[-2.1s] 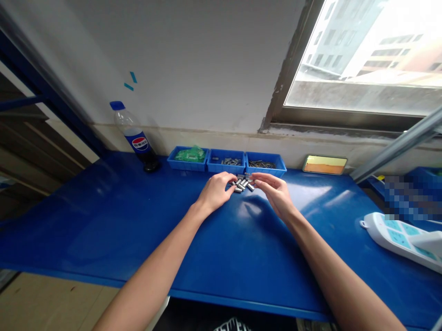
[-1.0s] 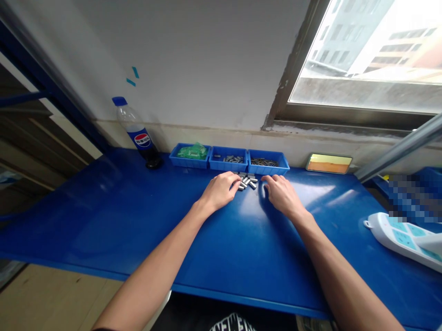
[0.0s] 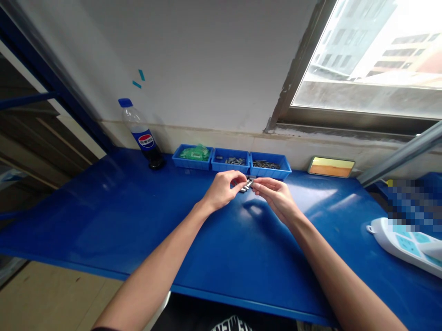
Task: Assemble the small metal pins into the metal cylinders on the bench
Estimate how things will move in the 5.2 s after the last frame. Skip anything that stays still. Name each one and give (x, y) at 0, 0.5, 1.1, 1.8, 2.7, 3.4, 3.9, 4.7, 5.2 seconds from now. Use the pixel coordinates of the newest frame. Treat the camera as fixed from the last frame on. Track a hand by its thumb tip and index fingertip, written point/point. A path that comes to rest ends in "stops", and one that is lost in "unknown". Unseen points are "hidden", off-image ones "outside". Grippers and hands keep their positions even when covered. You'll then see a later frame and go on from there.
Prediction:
left hand: (246, 184)/(247, 185) (232, 188)/(237, 186) (234, 185)/(236, 187) (240, 189)/(242, 189) (231, 186)/(239, 183) (243, 188)/(247, 184) (241, 188)/(246, 185) (234, 188)/(237, 189) (247, 187)/(247, 183)
right hand: (255, 185)/(254, 183) (266, 179)/(271, 163) (258, 183)/(257, 179) (255, 185)/(252, 186) (263, 179)/(261, 175) (255, 188)/(251, 183) (257, 183)/(252, 184) (259, 184)/(256, 181) (250, 186)/(246, 183)

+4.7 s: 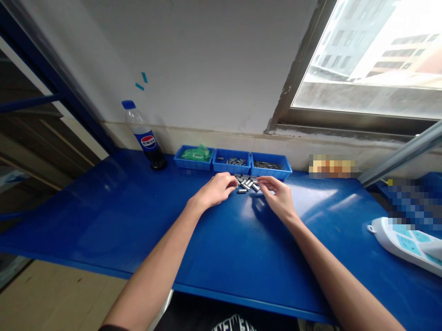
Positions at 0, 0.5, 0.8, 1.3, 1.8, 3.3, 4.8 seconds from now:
small metal cylinder: (247, 183) (247, 183) (244, 183) (237, 159) hidden hidden hidden
left hand: (235, 189)/(238, 189) (248, 188)/(248, 183) (245, 189)/(244, 185) (237, 166)/(236, 158) (234, 177)/(240, 179) (229, 160)/(231, 164) (246, 183)/(244, 183)
right hand: (260, 184)/(256, 181) (251, 186)/(247, 184) (249, 186)/(245, 184) (255, 185)/(251, 179) (256, 187)/(253, 185) (254, 185)/(248, 183) (251, 180)/(251, 178)

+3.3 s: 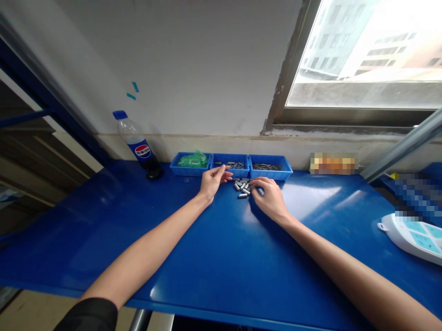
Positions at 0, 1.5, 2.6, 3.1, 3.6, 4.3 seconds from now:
small metal cylinder: hidden hidden hidden hidden (243, 182) (229, 166)
left hand: (227, 164)/(230, 168) (247, 187)/(244, 187) (237, 175)/(233, 175) (241, 180)/(238, 181) (243, 183)/(242, 183) (231, 168)/(227, 167)
right hand: (255, 189)/(248, 186) (252, 183)/(251, 182) (242, 195)/(243, 191) (246, 193)/(245, 191) (252, 184)/(255, 182) (247, 192)/(248, 190)

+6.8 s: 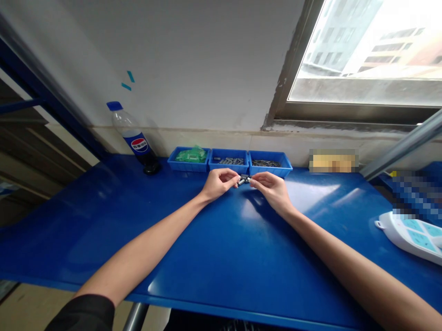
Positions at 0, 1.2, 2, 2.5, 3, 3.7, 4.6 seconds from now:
small metal cylinder: hidden hidden (241, 181) (245, 185) (233, 166) hidden hidden
left hand: (242, 179)/(239, 180) (232, 164)/(229, 156) (243, 179)/(242, 180) (246, 186)/(246, 183) (235, 166)/(232, 165) (239, 177)/(238, 177) (241, 179)/(241, 179)
right hand: (251, 181)/(253, 180) (251, 187)/(246, 182) (256, 176)/(257, 176) (246, 191)/(248, 185) (255, 185)/(253, 184) (253, 184)/(250, 180) (254, 177)/(254, 176)

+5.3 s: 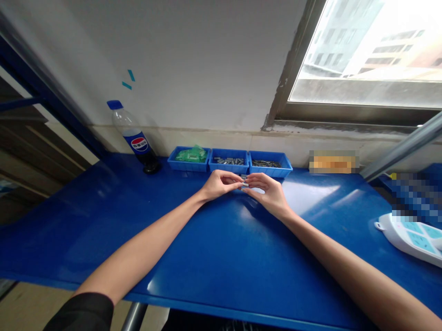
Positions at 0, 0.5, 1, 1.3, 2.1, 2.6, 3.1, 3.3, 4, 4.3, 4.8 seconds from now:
left hand: (244, 186)/(243, 183) (233, 167)/(231, 158) (236, 175)/(239, 171) (237, 176)/(240, 171) (244, 181)/(243, 178) (234, 167)/(232, 160) (238, 174)/(238, 173) (238, 174)/(238, 174) (242, 179)/(242, 179) (246, 181)/(246, 180) (247, 184)/(246, 182)
right hand: (245, 189)/(248, 180) (256, 183)/(253, 176) (253, 183)/(252, 183) (254, 179)/(253, 181) (247, 184)/(248, 179) (244, 189)/(238, 177) (254, 186)/(245, 179) (255, 186)/(246, 181) (252, 180)/(251, 171) (247, 187)/(251, 184) (246, 187)/(248, 182)

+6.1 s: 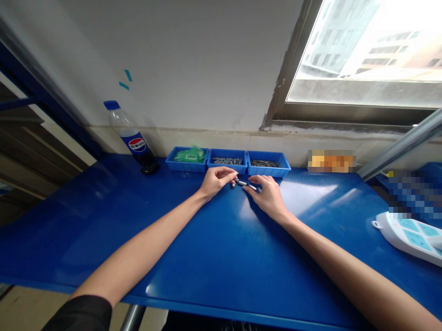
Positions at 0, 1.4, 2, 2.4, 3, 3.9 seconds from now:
small metal cylinder: (242, 183) (242, 183) (244, 183) (248, 180) (252, 179) (242, 179)
left hand: (239, 175)/(237, 175) (238, 174)/(236, 173) (230, 169)/(232, 169) (237, 176)/(239, 176) (239, 179)/(241, 179) (241, 179)/(240, 176)
right hand: (247, 187)/(248, 182) (246, 186)/(243, 180) (247, 188)/(245, 188) (251, 178)/(251, 180) (255, 174)/(253, 179) (244, 185)/(248, 182)

